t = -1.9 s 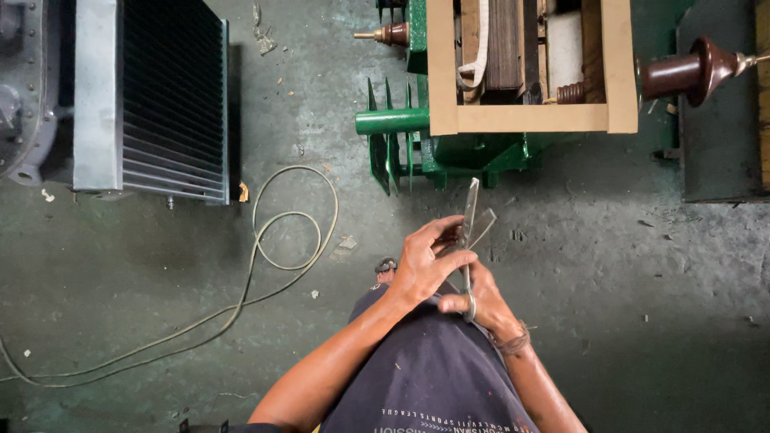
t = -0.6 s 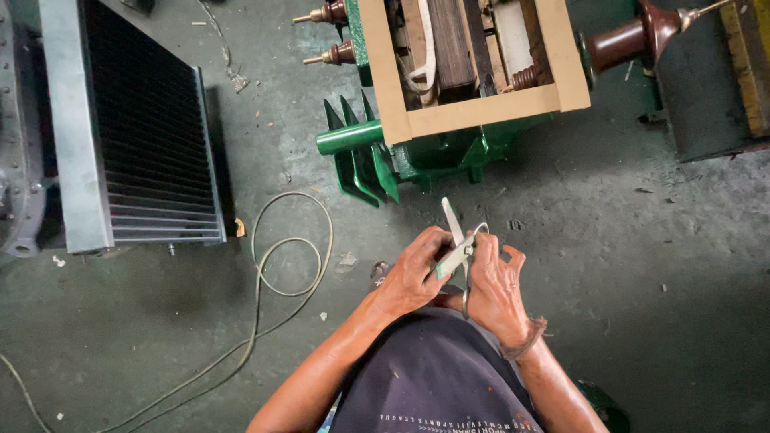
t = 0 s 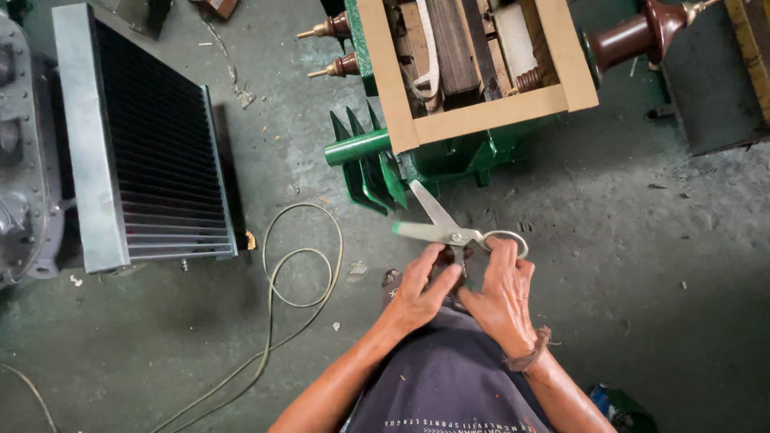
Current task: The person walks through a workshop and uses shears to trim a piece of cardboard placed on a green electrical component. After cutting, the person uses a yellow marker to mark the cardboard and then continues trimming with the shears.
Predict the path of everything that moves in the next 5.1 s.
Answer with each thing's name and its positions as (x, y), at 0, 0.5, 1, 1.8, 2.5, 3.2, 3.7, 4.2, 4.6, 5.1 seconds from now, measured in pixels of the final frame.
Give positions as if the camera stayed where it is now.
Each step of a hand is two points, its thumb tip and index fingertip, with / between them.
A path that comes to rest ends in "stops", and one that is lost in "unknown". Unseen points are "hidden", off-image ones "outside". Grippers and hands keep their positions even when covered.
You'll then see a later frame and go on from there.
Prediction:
large metal shears: (457, 237) (432, 237) (461, 250) (466, 251) (467, 244) (466, 244) (468, 245) (461, 250) (468, 249) (459, 250)
left hand: (456, 265)/(460, 255) (429, 244)/(435, 244) (443, 259)/(441, 249) (459, 253)/(453, 245) (459, 246)/(448, 240) (464, 241)/(449, 248) (436, 241)/(448, 254) (450, 248)/(455, 259) (456, 246)/(448, 250) (448, 243)/(446, 253)
right hand: (460, 285)/(487, 241) (453, 303)/(480, 261) (470, 275)/(475, 286) (472, 270)/(465, 282) (477, 263)/(473, 283) (476, 263)/(476, 280) (477, 264)/(480, 280) (472, 273)/(477, 279) (476, 269)/(477, 278) (467, 270)/(470, 279)

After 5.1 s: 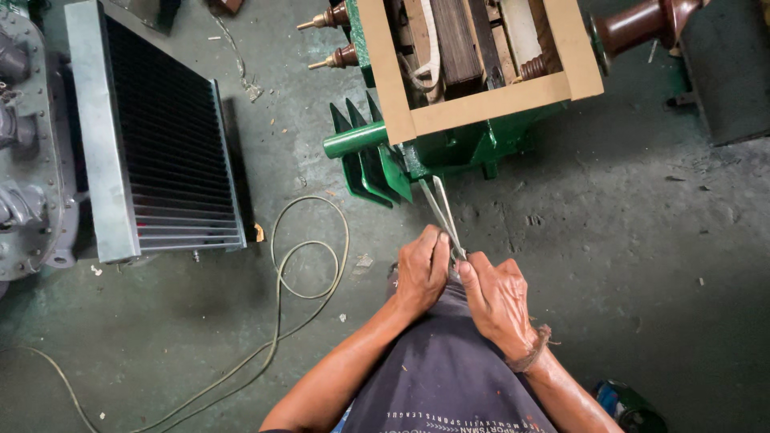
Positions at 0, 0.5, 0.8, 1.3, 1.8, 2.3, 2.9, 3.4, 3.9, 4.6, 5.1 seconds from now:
left hand: (445, 237)/(442, 247) (440, 254)/(446, 269) (445, 254)/(452, 263) (450, 247)/(444, 251) (433, 249)/(443, 245) (448, 245)/(456, 254) (444, 248)/(451, 248) (442, 255)/(447, 253) (450, 258)/(449, 251) stops
right hand: (463, 265)/(467, 274) (465, 277)/(471, 278) (470, 275)/(474, 278) (474, 267)/(467, 268) (482, 262)/(472, 272) (462, 267)/(474, 251) (465, 264)/(478, 256) (464, 265)/(476, 255) (462, 262)/(473, 253) stops

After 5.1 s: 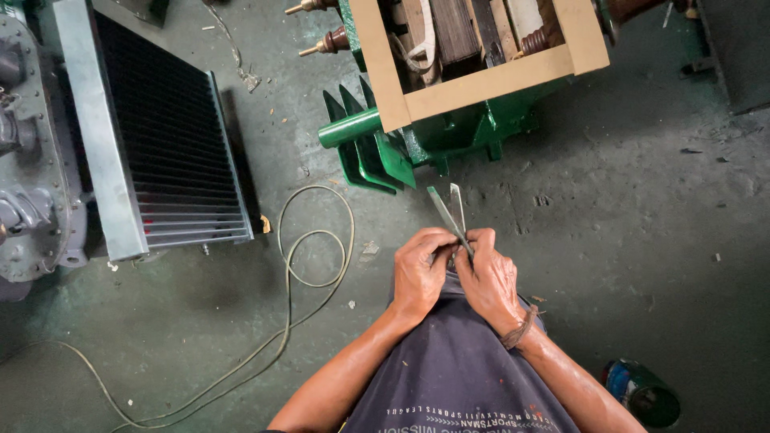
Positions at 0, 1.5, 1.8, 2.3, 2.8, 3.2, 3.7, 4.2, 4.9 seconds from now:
left hand: (451, 246)/(452, 235) (449, 244)/(450, 235) (449, 245)/(450, 236) (451, 248)/(451, 238) (447, 243)/(446, 231) (445, 243)/(445, 237) (436, 243)/(442, 233) (431, 238)/(433, 231) (448, 246)/(450, 242)

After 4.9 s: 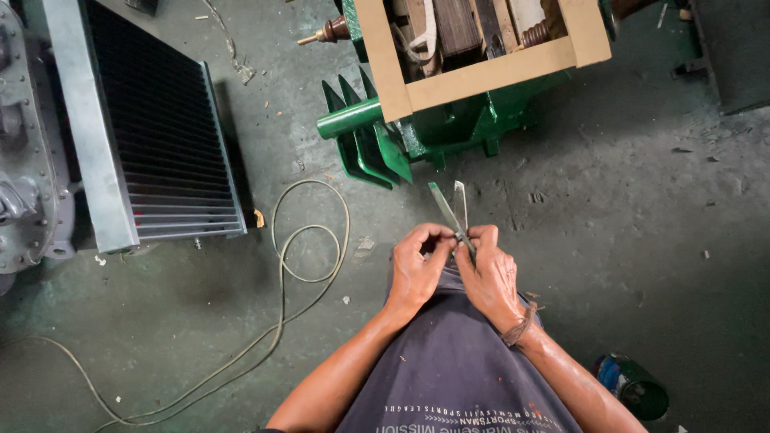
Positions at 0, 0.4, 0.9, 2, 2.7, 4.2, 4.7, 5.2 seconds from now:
large metal shears: (462, 236) (462, 236) (455, 227) (472, 218) (479, 229) (453, 219) (393, 203) (352, 186)
left hand: (448, 237)/(450, 234) (453, 240)/(450, 241) (440, 221)/(447, 227) (470, 221)/(468, 213) (479, 231)/(474, 192) (451, 220)/(445, 189) (388, 205)/(382, 177) (338, 182)/(345, 161)
right hand: (462, 245)/(475, 236) (461, 245)/(474, 238) (465, 242)/(483, 224) (453, 266)/(489, 231) (466, 295)/(468, 226) (435, 271)/(461, 244) (378, 254)/(402, 228) (321, 232)/(351, 225)

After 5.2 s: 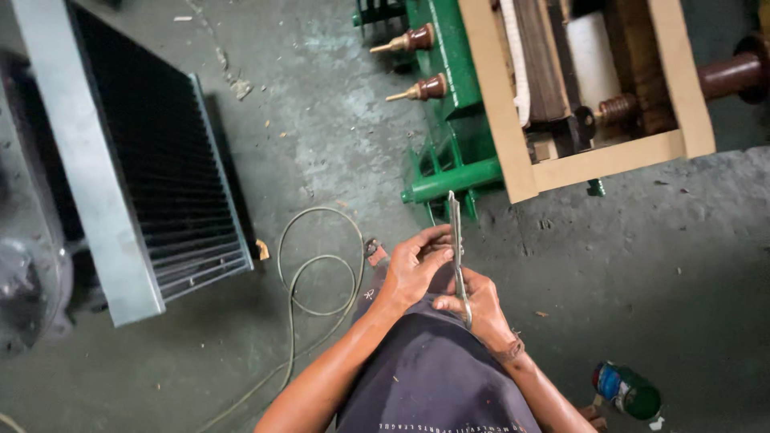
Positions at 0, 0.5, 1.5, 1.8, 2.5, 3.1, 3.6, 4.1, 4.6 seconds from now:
large metal shears: (458, 255) (478, 227) (744, 136) (704, 139) (670, 257) (693, 294) (685, 277) outside outside
short tan cardboard strip: (608, 161) (608, 161) (586, 164) (582, 171) (590, 220) (666, 269) (638, 268) (700, 181) (628, 164)
left hand: (450, 254)/(450, 229) (470, 222)/(473, 199) (602, 175)/(600, 140) (607, 190)/(597, 157) (588, 247)/(590, 235) (628, 280)/(657, 273) (570, 283)/(602, 252) (576, 207)/(593, 168) (510, 218)/(499, 182)
right hand: (430, 305)/(447, 290) (440, 269)/(464, 262) (686, 169)/(721, 157) (662, 170)/(683, 164) (645, 277)/(651, 278) (647, 288)/(643, 280) (630, 280)/(633, 264) (722, 193)/(734, 184) (688, 167)/(705, 153)

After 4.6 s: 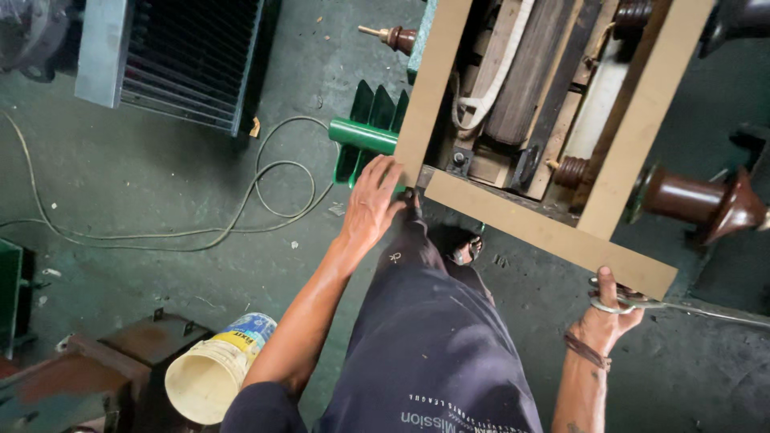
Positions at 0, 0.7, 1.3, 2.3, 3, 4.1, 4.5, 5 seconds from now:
large metal shears: (692, 307) (669, 308) (644, 284) (643, 276) (641, 259) (640, 273) (681, 285) (669, 269)
short tan cardboard strip: (550, 235) (539, 231) (526, 218) (516, 213) (510, 211) stops
left hand: (399, 207)/(399, 165) (395, 191)/(406, 161) (387, 194)/(406, 167) (392, 196)/(408, 173) (415, 187)/(408, 168) (438, 160)/(414, 120) (420, 158)/(408, 134) (401, 172)/(400, 159)
right hand: (602, 273)/(630, 272) (593, 272)/(617, 274) (573, 251)/(598, 252) (569, 245)/(595, 253) (569, 247)/(587, 260) (563, 263)/(585, 275) (605, 270)/(632, 278) (600, 261)/(620, 271)

